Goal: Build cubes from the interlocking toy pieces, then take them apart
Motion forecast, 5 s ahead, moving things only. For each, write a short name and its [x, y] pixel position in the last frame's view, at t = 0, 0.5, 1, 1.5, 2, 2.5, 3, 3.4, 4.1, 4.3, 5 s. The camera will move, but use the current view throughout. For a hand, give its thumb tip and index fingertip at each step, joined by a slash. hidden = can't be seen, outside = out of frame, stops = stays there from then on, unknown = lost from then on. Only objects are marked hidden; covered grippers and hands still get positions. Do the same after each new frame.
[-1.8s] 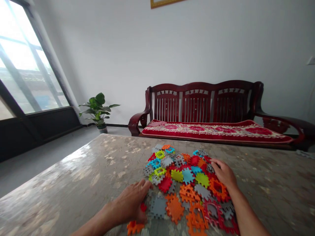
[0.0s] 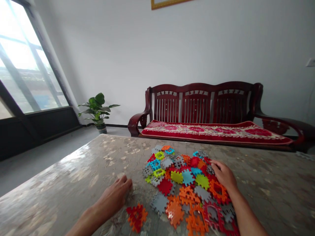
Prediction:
gray lattice toy piece: [129, 191] [129, 192] [125, 199] [127, 198] [129, 201] [142, 177] hidden hidden hidden hidden hidden
red triangular toy piece: [135, 215] [135, 215] [135, 215] [135, 215] [135, 215] [135, 215] [133, 222] [142, 208] hidden hidden hidden
small orange toy piece: [138, 218] [138, 218] [138, 218] [138, 218] [138, 218] [138, 218] [139, 216] [145, 204] hidden hidden hidden
orange arch-frame toy piece: [218, 191] [218, 191] [218, 191] [218, 191] [218, 191] [218, 191] [218, 191] [218, 191] [217, 188] [216, 188] [216, 183]
left hand: [118, 201]/[130, 193] [119, 197]/[130, 194] [120, 196]/[127, 186] [121, 195]/[129, 193] [118, 211]/[133, 196] [136, 185]/[145, 174] [140, 215]/[151, 189] [138, 218]/[144, 205] outside/[209, 193] [215, 228]/[207, 190] [207, 206]/[211, 190]
right hand: [213, 164]/[209, 163] [213, 164]/[209, 163] [213, 164]/[209, 163] [213, 164]/[209, 163] [213, 164]/[209, 163] [213, 164]/[209, 163] [213, 163]/[209, 162] [225, 162]/[219, 160] [219, 187]/[221, 187] [215, 185]/[217, 188] [213, 183]/[215, 182]

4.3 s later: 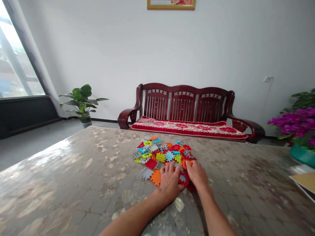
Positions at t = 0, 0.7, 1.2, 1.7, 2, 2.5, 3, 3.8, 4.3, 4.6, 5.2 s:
orange arch-frame toy piece: [188, 163] [188, 160] [176, 143] [168, 146] [168, 146] [168, 146] [168, 146] [168, 146] hidden hidden hidden
solid gray square toy piece: [179, 168] [179, 168] [179, 168] [179, 168] [179, 168] [180, 171] [177, 170] [173, 158] [155, 145] [150, 147] [147, 153]
left hand: [184, 187]/[182, 165] [180, 174]/[184, 164] [169, 148]/[174, 145] [158, 155]/[164, 149] [168, 198]/[169, 171] [178, 187]/[173, 165] [174, 179]/[173, 162] [172, 164]/[174, 150] [154, 150]/[157, 140] [147, 151]/[150, 142] [146, 183]/[147, 166]
right hand: [187, 161]/[189, 164] [186, 160]/[188, 161] [175, 140]/[177, 140] [185, 148]/[183, 148] [190, 164]/[191, 169] [184, 163]/[186, 164] [179, 161]/[185, 156] [176, 149]/[179, 146] [160, 139]/[162, 136] [166, 144]/[166, 139] [156, 185]/[158, 168]

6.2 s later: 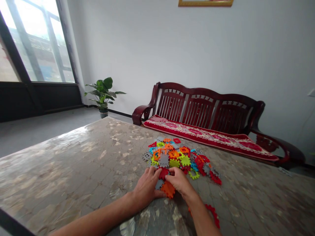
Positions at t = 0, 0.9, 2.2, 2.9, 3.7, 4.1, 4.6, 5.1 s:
orange window toy piece: [194, 204] [194, 204] [194, 204] [190, 191] [181, 199] [181, 199] [180, 198] [188, 173]
dark red frame toy piece: [213, 216] [213, 216] [213, 216] [213, 216] [202, 201] [203, 194] [190, 193] [198, 169]
solid gray square toy piece: [159, 184] [159, 185] [164, 164] [171, 168] stops
orange window toy piece: hidden hidden [165, 179] [170, 180] [172, 179] [173, 184] [172, 182] [163, 152]
left hand: [165, 198]/[163, 172] [164, 195]/[165, 172] [164, 187]/[165, 171] [171, 185]/[168, 182] [171, 187]/[173, 174] [170, 189]/[176, 176] [170, 185]/[175, 173] [162, 154]/[163, 145]

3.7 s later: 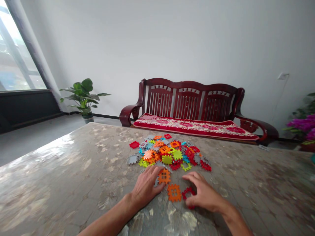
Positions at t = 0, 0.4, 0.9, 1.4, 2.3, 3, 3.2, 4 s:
orange window toy piece: [174, 193] [174, 193] [173, 192] [179, 167] hidden hidden hidden hidden
dark red frame toy piece: [188, 194] [189, 187] [176, 188] [182, 163] hidden hidden hidden hidden
orange window toy piece: [164, 176] [166, 180] [164, 179] [153, 150] hidden hidden hidden hidden
red toothed toy piece: [206, 166] [206, 166] [206, 166] [206, 166] [206, 160] [205, 158] [206, 158] [212, 158]
left hand: [164, 184]/[165, 171] [164, 185]/[168, 171] [163, 182]/[166, 169] [151, 153]/[152, 144] [131, 145]/[130, 143] [134, 147]/[135, 147] stops
right hand: [188, 200]/[182, 179] [190, 197]/[186, 185] [177, 197]/[172, 181] [179, 172]/[180, 157] [202, 160]/[205, 152] [202, 161]/[200, 157] [204, 160]/[202, 155] [208, 157]/[207, 156]

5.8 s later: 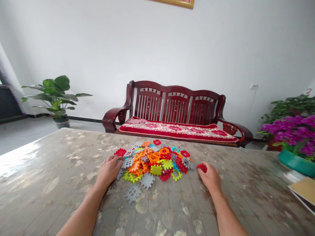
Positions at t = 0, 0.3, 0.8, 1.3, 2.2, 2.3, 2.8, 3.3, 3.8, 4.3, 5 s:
red toothed toy piece: [202, 168] [203, 167] [202, 164] [199, 163] [198, 158] [197, 160] [197, 168] [197, 181] stops
lime green frame toy piece: [176, 175] [176, 175] [176, 175] [176, 175] [176, 175] [176, 175] [176, 175] [176, 175] hidden hidden [160, 163]
solid lime green toy piece: [167, 164] [167, 164] [167, 164] [167, 164] [167, 164] [167, 164] [167, 164] [167, 164] [167, 165] [170, 168] [167, 182]
right hand: [200, 168]/[202, 163] [202, 167]/[204, 162] [202, 166]/[204, 162] [201, 166]/[199, 164] [199, 165]/[197, 160] [200, 165]/[196, 162] [197, 166]/[193, 164] [186, 166]/[186, 170] [168, 171]/[168, 162] [171, 173]/[171, 163] [164, 175]/[160, 167]

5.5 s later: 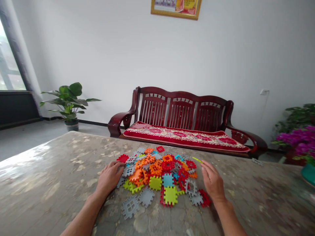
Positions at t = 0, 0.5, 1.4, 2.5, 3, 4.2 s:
lime green frame toy piece: [197, 160] [205, 167] [197, 158] [198, 158] [198, 158] hidden
solid lime green toy piece: [155, 183] [155, 183] [155, 183] [155, 183] [155, 183] [196, 164]
right hand: [203, 169]/[199, 165] [208, 172]/[207, 168] [199, 167]/[197, 161] [191, 168]/[188, 168] [163, 182]/[164, 176] [198, 159]/[195, 158]

